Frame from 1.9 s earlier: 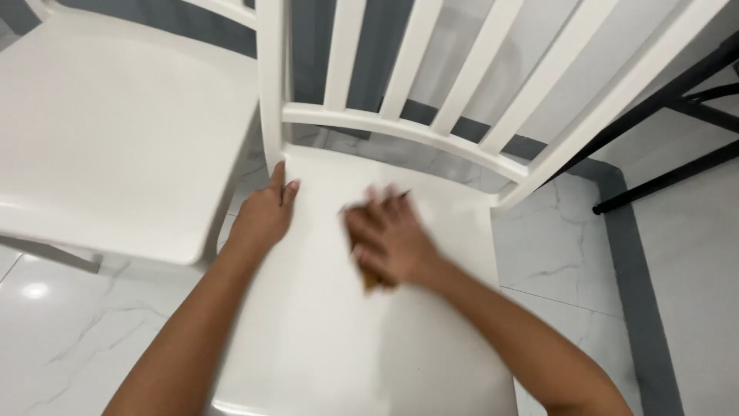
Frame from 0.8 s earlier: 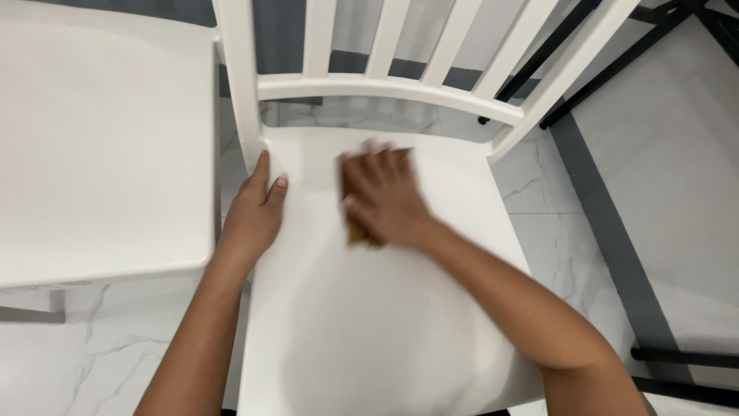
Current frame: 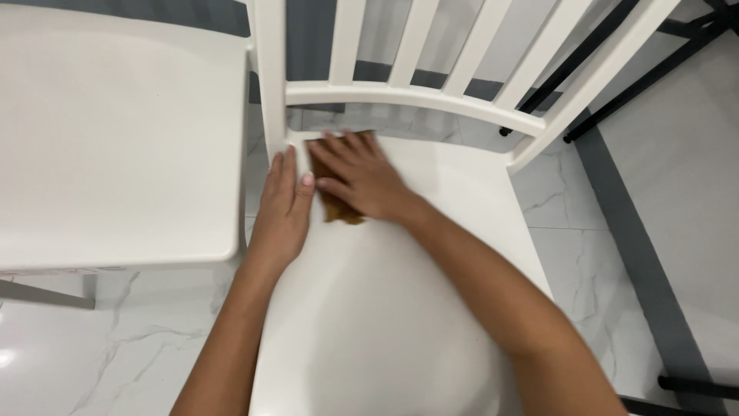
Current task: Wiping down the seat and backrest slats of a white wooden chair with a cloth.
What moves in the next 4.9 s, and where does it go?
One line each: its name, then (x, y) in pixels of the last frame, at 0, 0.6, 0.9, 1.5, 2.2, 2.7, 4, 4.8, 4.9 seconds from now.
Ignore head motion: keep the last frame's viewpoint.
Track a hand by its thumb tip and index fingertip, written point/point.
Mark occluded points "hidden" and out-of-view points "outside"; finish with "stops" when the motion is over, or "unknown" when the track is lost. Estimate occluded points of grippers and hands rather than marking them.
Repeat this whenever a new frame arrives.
brown cloth: (344, 176) (375, 314) (459, 184) (389, 265) (392, 217) (360, 160) (403, 196) (372, 275) (393, 247)
left hand: (307, 169)/(291, 149) (343, 175)/(344, 153) (338, 169)/(338, 153) (316, 158)/(323, 146) (292, 150)/(303, 134) (278, 152)/(286, 136) (305, 189)/(289, 166) (348, 213)/(360, 182) (351, 220)/(360, 190)
right hand: (315, 183)/(310, 143) (355, 342)/(333, 286) (431, 187)/(435, 151) (370, 297)/(342, 254) (368, 224)/(358, 181) (332, 148)/(343, 119) (374, 202)/(378, 162) (346, 304)/(330, 251) (368, 271)/(352, 221)

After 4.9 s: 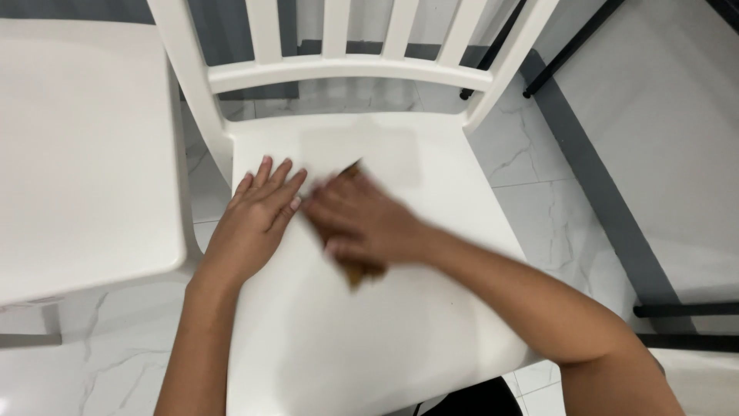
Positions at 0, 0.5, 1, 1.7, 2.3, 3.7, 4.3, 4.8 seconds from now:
brown cloth: (349, 224) (330, 250) (363, 199) (270, 173) (416, 130) (427, 129) (309, 159) (300, 156)
left hand: (299, 204)/(305, 171) (303, 197)/(300, 169) (294, 194)/(293, 165) (183, 163)/(196, 140) (177, 172)/(214, 148) (212, 168)/(232, 156) (202, 166)/(224, 163) unknown
right hand: (326, 253)/(302, 204) (307, 285)/(283, 231) (336, 204)/(333, 160) (236, 190)/(218, 152) (392, 110)/(412, 95) (392, 121)/(414, 100) (284, 171)/(283, 125) (272, 166)/(272, 121)

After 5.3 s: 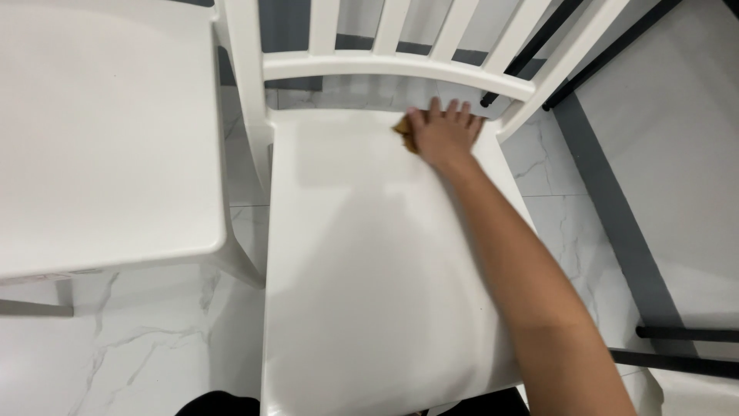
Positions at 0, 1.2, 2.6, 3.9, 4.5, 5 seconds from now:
brown cloth: (430, 132) (397, 175) (464, 142) (345, 347) (366, 382) (521, 291)
left hand: outside/(349, 352) (282, 174)/(275, 156) (281, 176)/(268, 161) (303, 186)/(297, 161) (315, 198)/(281, 160) (318, 201)/(281, 161)
right hand: (404, 108)/(429, 99) (376, 188)/(371, 143) (438, 143)/(450, 116) (335, 394)/(301, 331) outside/(329, 365) (495, 289)/(520, 245)

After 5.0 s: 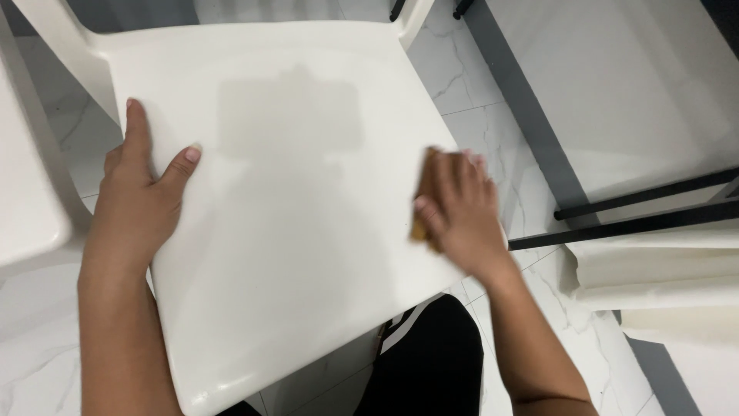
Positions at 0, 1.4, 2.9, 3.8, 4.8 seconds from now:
brown cloth: (442, 199) (411, 222) (371, 71) (261, 65) (307, 56)
left hand: (188, 146)/(126, 103) (187, 147)/(127, 105) (186, 153)/(126, 110) (170, 154)/(118, 118) (191, 160)/(173, 127)
right hand: (416, 202)/(436, 153) (382, 259)/(381, 186) (346, 64)/(350, 27) (220, 58)/(226, 20) (274, 47)/(282, 14)

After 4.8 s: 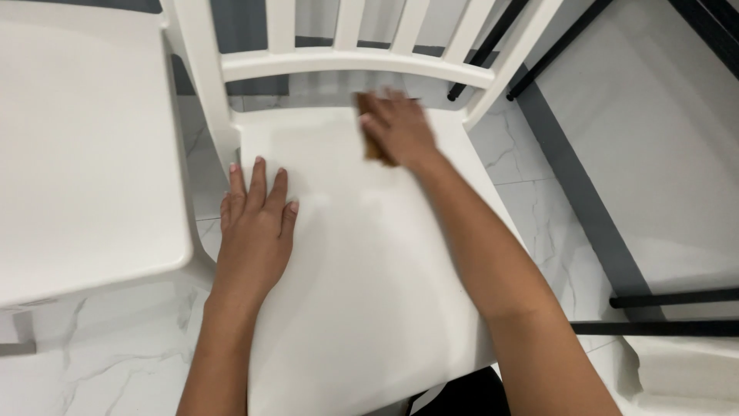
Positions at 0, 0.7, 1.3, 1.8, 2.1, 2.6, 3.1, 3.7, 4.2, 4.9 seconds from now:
brown cloth: (386, 128) (322, 130) (398, 129) (379, 198) (406, 131) (352, 227) (295, 181) (438, 137) (306, 171) (317, 132)
left hand: (291, 202)/(281, 175) (295, 183)/(285, 150) (318, 199)/(303, 173) (304, 186)/(290, 157) (298, 183)/(288, 154) (257, 168)/(265, 137) (248, 162)/(243, 125) (279, 174)/(263, 144) (254, 166)/(245, 134) (265, 172)/(246, 145)
right hand: (362, 120)/(370, 96) (277, 109)/(296, 89) (367, 114)/(376, 91) (359, 216)/(338, 174) (371, 126)/(381, 97) (341, 254)/(306, 219) (264, 197)/(255, 158) (402, 132)/(419, 108) (279, 188)/(271, 143) (281, 114)/(296, 89)

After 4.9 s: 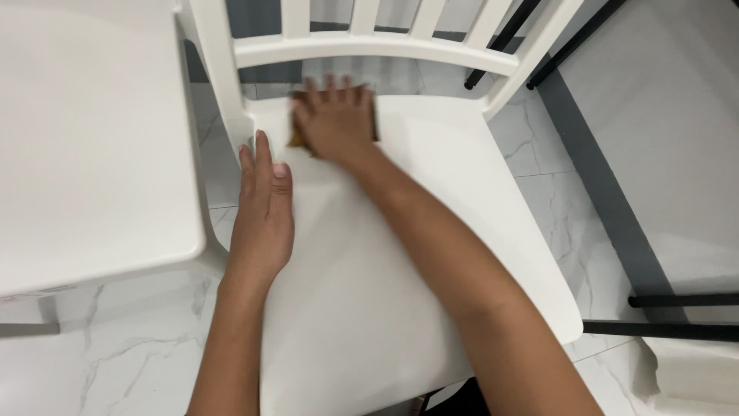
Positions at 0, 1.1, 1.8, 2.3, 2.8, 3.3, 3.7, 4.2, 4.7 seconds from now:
brown cloth: (330, 120) (475, 207) (482, 222) (464, 130) (517, 267) (379, 347) (530, 296) (408, 213) (343, 201)
left hand: (278, 161)/(258, 133) (281, 165)/(269, 144) (300, 179)/(281, 150) (300, 176)/(282, 149) (307, 178)/(288, 148) (305, 178)/(286, 150) (305, 178)/(286, 149) (295, 181)/(282, 153) (257, 159)/(248, 132)
right hand: (294, 101)/(309, 74) (446, 202)/(452, 165) (462, 223)/(462, 178) (448, 136)/(451, 103) (497, 264)/(503, 219) (350, 402)/(349, 330) (507, 286)/(527, 246) (395, 238)/(372, 192) (312, 223)/(301, 176)

